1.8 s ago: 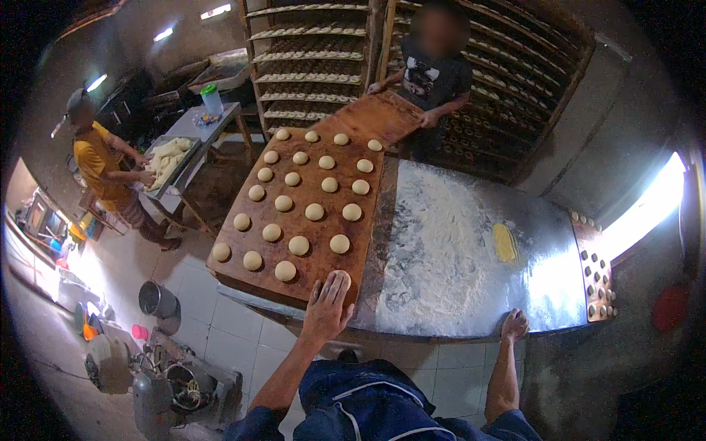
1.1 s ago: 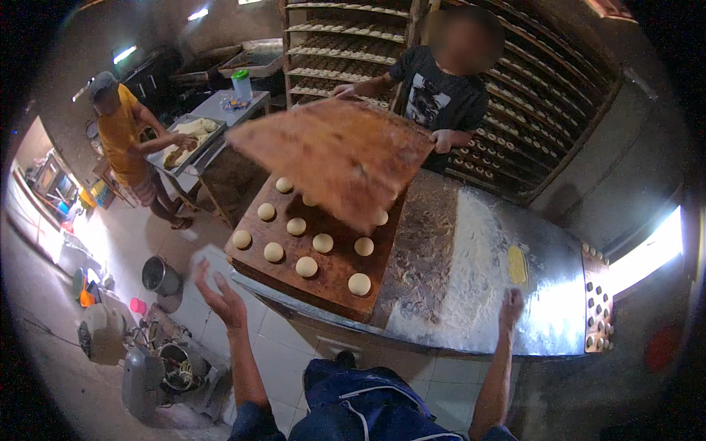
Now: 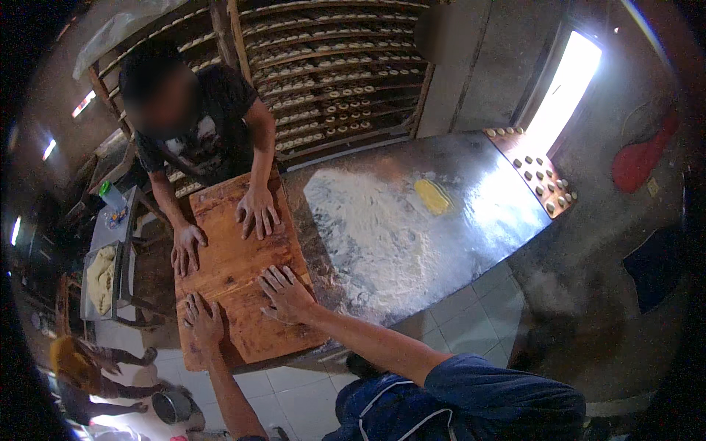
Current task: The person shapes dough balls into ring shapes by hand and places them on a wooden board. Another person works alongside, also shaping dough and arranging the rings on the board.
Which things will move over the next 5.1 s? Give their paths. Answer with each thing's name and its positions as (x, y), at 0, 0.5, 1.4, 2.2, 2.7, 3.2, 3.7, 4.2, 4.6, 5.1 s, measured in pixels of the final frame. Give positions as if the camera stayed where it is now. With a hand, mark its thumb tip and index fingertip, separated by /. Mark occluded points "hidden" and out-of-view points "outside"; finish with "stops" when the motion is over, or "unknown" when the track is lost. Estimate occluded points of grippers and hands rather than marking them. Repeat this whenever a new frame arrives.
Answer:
dough piece: (297, 317) (297, 317) (297, 317) (294, 317) (332, 326) (386, 247) (396, 245) (403, 251) (392, 263) (378, 280)
dough piece: (248, 331) (248, 331) (248, 331) (248, 305) (289, 320) (376, 268) (367, 273) stops
left hand: (215, 304)/(195, 293) (277, 365)/(263, 359) (344, 342)/(335, 337) (255, 319)/(246, 313) (296, 324)/(280, 312) (385, 261)/(375, 254) (392, 251)/(390, 249) (399, 262)/(386, 252) (377, 258)/(379, 265) (363, 267)/(367, 281)
right hand: (264, 307)/(263, 277) (370, 270)/(386, 246) (376, 303)/(357, 284) (298, 319)/(289, 308) (334, 331)/(324, 321) (390, 252)/(389, 245) (401, 250)/(397, 236) (403, 237)/(392, 242) (391, 269)/(382, 253) (373, 269)/(372, 281)

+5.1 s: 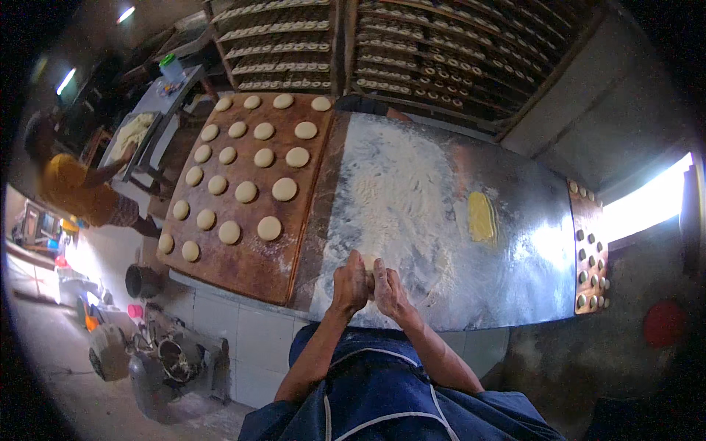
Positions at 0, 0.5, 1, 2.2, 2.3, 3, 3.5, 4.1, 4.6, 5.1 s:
dough piece: (370, 280) (327, 288) (297, 288) (269, 273) stops
dough piece: (269, 228) (269, 228) (269, 228) (269, 228) (271, 228) (382, 235) (404, 243) (407, 256) (380, 260) (344, 268)
dough piece: (229, 232) (229, 232) (229, 232) (229, 232) (229, 232) (293, 230) (338, 234) (384, 239) stops
left hand: (362, 258)/(360, 273) (312, 270)/(318, 278) (274, 269)/(290, 278) (263, 265)/(254, 259) (262, 263)/(254, 256) (298, 235)/(286, 218) (403, 246)/(399, 237) (389, 251)/(389, 245) (376, 241)/(376, 254) (336, 248)/(335, 260)
right hand: (370, 266)/(365, 274) (335, 293)/(332, 272) (308, 290)/(307, 279) (280, 239)/(282, 215) (276, 229)/(272, 211) (385, 235)/(387, 225) (406, 248)/(415, 230) (416, 240)/(400, 244) (386, 241)/(373, 263) (346, 260)/(347, 268)

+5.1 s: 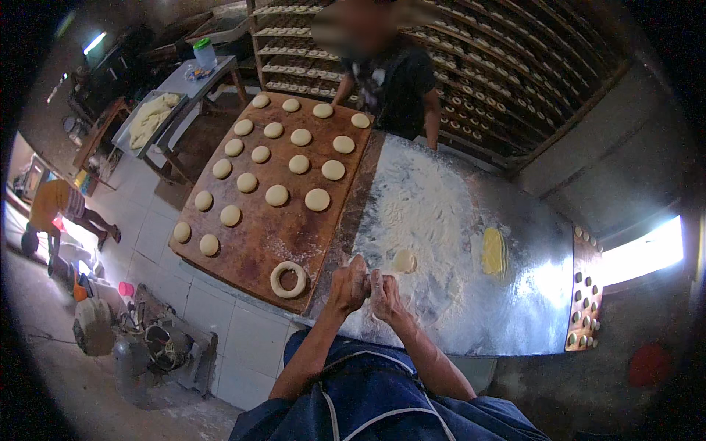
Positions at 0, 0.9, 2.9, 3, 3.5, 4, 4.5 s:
dough piece: (367, 284) (318, 252) (302, 244) stops
dough piece: (405, 261) (405, 261) (417, 266) (421, 270) (429, 280) (413, 281) (392, 284)
left hand: (362, 264)/(358, 275) (301, 231)/(310, 237) (406, 271)/(408, 269) (412, 272)/(413, 268) (427, 283)/(419, 262) (409, 268)/(408, 269) (394, 272)/(386, 280)
right hand: (370, 276)/(367, 284) (330, 247)/(322, 246) (424, 272)/(428, 252) (424, 278)/(429, 255) (434, 282)/(427, 260) (418, 271)/(413, 267) (389, 286)/(392, 277)

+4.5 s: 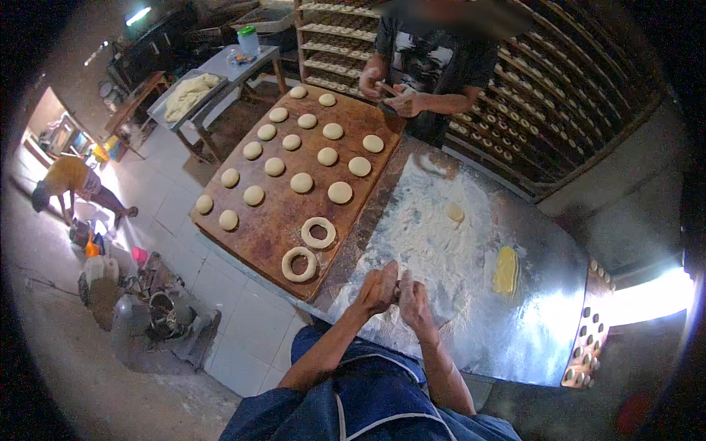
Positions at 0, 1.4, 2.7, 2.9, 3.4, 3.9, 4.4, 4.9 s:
dough piece: (390, 284) (390, 284) (393, 282) (390, 284) (426, 299) (445, 306) (432, 307) (404, 304)
dough piece: (398, 287) (309, 268) (262, 244) stops
left hand: (403, 274)/(393, 281) (297, 250)/(296, 260) (343, 273)/(342, 261) (388, 288)/(388, 282) (420, 295)/(422, 290) (424, 285)/(421, 286) (419, 283)/(420, 299) (410, 286)/(399, 295)
right hand: (394, 288)/(399, 279) (313, 277)/(317, 266) (393, 288)/(404, 284) (390, 296)/(403, 287) (424, 311)/(431, 284) (466, 290)/(448, 305) (456, 288)/(426, 304) (410, 291)/(404, 297)

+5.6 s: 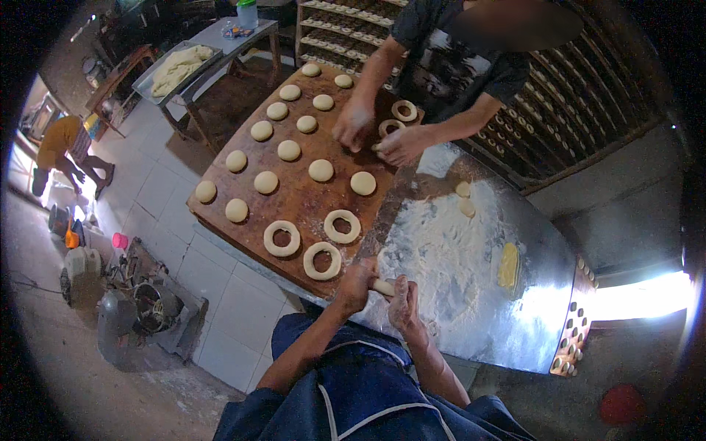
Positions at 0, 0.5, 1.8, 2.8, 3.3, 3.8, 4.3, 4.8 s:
dough piece: (382, 287) (348, 275) (307, 203) stops
dough piece: (266, 182) (266, 182) (266, 182) (415, 250) (443, 272) (464, 288) (454, 290) (423, 284)
dough piece: (236, 209) (236, 209) (236, 209) (372, 261) (395, 265) (416, 268) stops
left hand: (372, 265)/(373, 278) (352, 263)/(348, 258) (294, 198)/(294, 188) (377, 271)/(376, 255) (436, 274)/(437, 265) (457, 289)/(458, 273) (438, 265)/(439, 277) (408, 258)/(410, 273)
right hand: (386, 288)/(389, 274) (362, 284)/(362, 276) (319, 203)/(329, 190) (407, 258)/(410, 246) (441, 277)/(448, 273) (470, 280)/(459, 274) (466, 279)/(444, 290) (439, 277)/(419, 288)

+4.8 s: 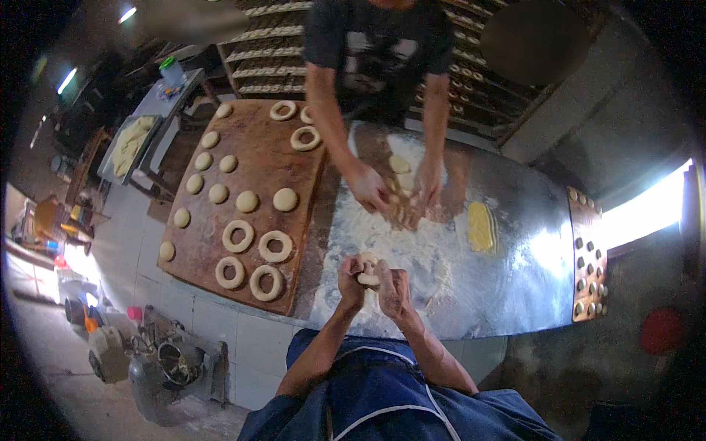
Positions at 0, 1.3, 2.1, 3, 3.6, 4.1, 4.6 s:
dough piece: (368, 279) (256, 280) (208, 265) (199, 265) stops
dough piece: (367, 261) (367, 261) (367, 261) (381, 268) (395, 276) (374, 283) (324, 287)
left hand: (349, 256)/(360, 270) (245, 261)/(249, 267) (200, 260)/(197, 258) (376, 270)/(377, 262) (378, 267)/(377, 262) (356, 262)/(368, 275) (312, 265)/(319, 277)
right hand: (382, 267)/(372, 282) (251, 274)/(263, 277) (270, 274)/(271, 247) (384, 273)/(399, 254) (413, 258)/(396, 275) (385, 266)/(370, 281) (330, 277)/(329, 288)

